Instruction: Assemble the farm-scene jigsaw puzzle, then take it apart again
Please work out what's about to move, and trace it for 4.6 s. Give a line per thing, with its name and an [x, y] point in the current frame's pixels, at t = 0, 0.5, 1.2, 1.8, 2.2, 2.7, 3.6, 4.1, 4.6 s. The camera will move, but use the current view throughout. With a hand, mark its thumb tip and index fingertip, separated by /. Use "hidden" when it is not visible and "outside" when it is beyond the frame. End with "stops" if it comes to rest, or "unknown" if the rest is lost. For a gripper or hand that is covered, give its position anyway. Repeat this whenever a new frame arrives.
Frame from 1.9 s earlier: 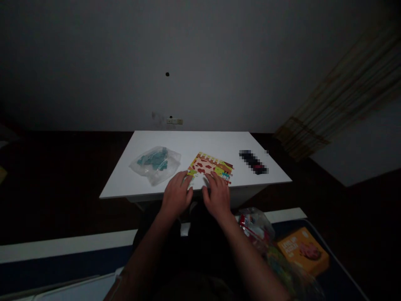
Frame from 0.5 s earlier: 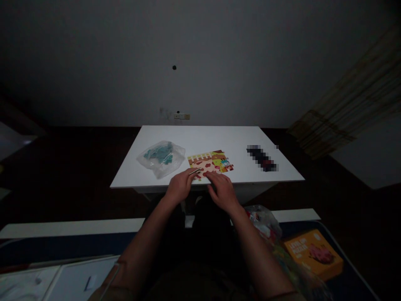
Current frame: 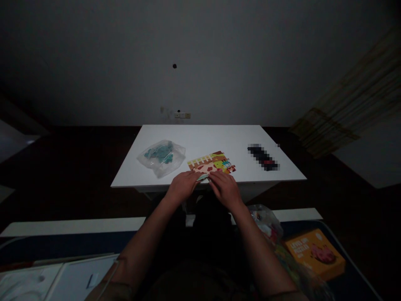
farm-scene jigsaw puzzle: [211, 166] [214, 168] [215, 167] [215, 167] [215, 167] [216, 166] [216, 164] [219, 168] [219, 168]
large bunch of teal-backed puzzle pieces: hidden hidden hidden hidden hidden [200, 177] [202, 171] [195, 170] [180, 171]
left hand: [198, 182]/[204, 176] [193, 180]/[202, 171] [194, 175]/[197, 173] [192, 186]/[200, 177] [193, 186]/[200, 177] [194, 184]/[199, 175] [192, 173]/[196, 171] [187, 164]/[190, 172] [169, 162]/[178, 169]
right hand: [212, 183]/[206, 177] [214, 184]/[210, 181] [212, 181]/[207, 174] [209, 183]/[205, 177] [211, 183]/[205, 177] [216, 179]/[210, 174] [221, 165]/[217, 167] [200, 171]/[199, 163] [181, 179]/[180, 167]

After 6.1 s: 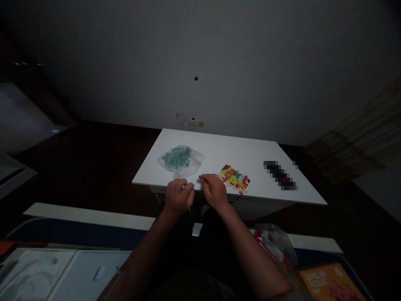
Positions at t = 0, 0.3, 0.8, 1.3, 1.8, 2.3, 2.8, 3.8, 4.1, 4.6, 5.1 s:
small bunch of teal-backed puzzle pieces: hidden hidden hidden hidden hidden hidden hidden [236, 175] [228, 171] [212, 173] [202, 175]
left hand: [192, 187]/[194, 183] [217, 193]/[224, 181] [218, 189]/[221, 189] [219, 186]/[220, 188] [218, 186]/[219, 187] [216, 185]/[225, 183] [215, 187]/[226, 181] [223, 183]/[229, 178] [217, 168]/[220, 169] [210, 169]/[208, 171] [200, 172]/[201, 176]
right hand: [205, 180]/[198, 175] [230, 194]/[229, 181] [236, 195]/[228, 188] [238, 196]/[227, 187] [236, 194]/[226, 187] [234, 187]/[226, 183] [233, 186]/[228, 181] [247, 173]/[241, 172] [242, 171]/[237, 171] [220, 171]/[217, 168] [201, 176]/[203, 170]

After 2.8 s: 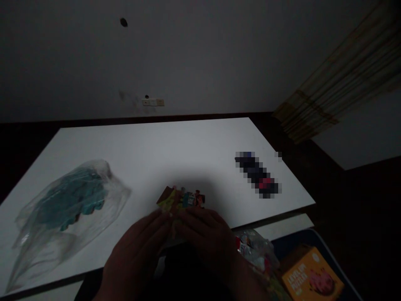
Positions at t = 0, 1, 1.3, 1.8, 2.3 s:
farm-scene jigsaw puzzle: [182, 201] [164, 235] [153, 280] stops
small bunch of teal-backed puzzle pieces: hidden [187, 213] [166, 221] [120, 250] [89, 272]
left hand: [155, 241]/[173, 224] [166, 235]/[177, 220] [137, 228]/[152, 216] [105, 253]/[119, 240] [76, 274]/[101, 260]
right hand: [185, 233]/[175, 227] [203, 211]/[197, 203] [190, 219]/[189, 205] [134, 248]/[138, 228] [73, 295]/[95, 253]

